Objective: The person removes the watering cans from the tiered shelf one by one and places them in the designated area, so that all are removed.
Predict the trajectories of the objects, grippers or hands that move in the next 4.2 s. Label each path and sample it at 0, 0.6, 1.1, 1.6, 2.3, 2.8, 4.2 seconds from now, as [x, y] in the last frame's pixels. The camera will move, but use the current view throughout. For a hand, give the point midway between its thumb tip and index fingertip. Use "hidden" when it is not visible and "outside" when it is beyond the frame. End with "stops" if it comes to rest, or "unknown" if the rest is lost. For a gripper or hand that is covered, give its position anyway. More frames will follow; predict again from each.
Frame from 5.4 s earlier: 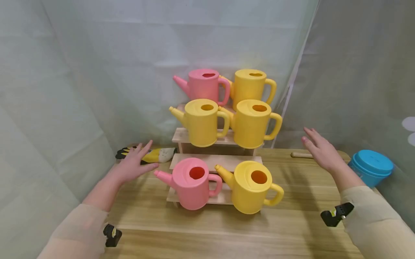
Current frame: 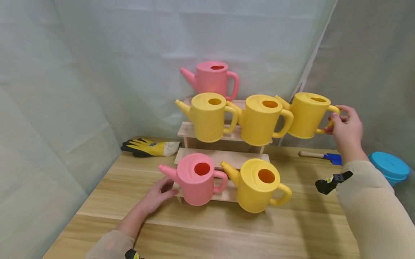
yellow watering can: [307, 115] [302, 136] [296, 148] [294, 151] [291, 155] stops
right hand: [328, 109] [322, 133] [314, 145] [310, 152] [306, 156] [306, 156] [313, 101]

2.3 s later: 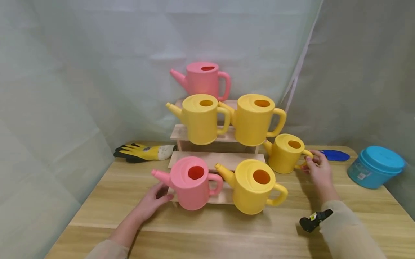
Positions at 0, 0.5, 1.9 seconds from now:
right hand: [301, 154] [302, 154] [305, 98]

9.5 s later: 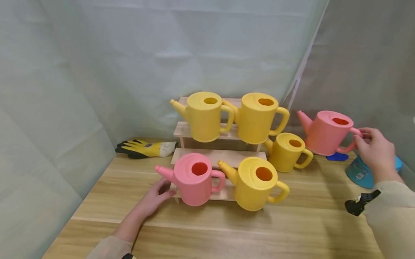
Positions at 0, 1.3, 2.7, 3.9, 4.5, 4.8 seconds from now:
pink watering can: [329, 133] [328, 156] [324, 154] [326, 158] stops
right hand: [354, 133] [342, 161] [341, 158] [348, 148] [319, 122] [303, 120]

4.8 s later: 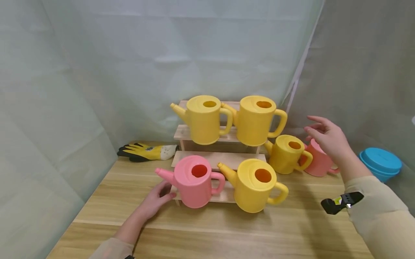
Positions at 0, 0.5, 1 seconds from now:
right hand: [301, 122] [283, 117] [273, 114]

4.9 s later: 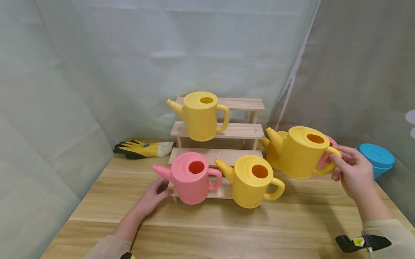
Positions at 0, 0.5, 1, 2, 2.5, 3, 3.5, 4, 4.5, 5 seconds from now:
yellow watering can: [303, 153] [299, 158] [295, 164] [289, 173] stops
right hand: [326, 151] [320, 157] [314, 163] [306, 172] [305, 177] [303, 177] [304, 176] [304, 177] [308, 175] [311, 171]

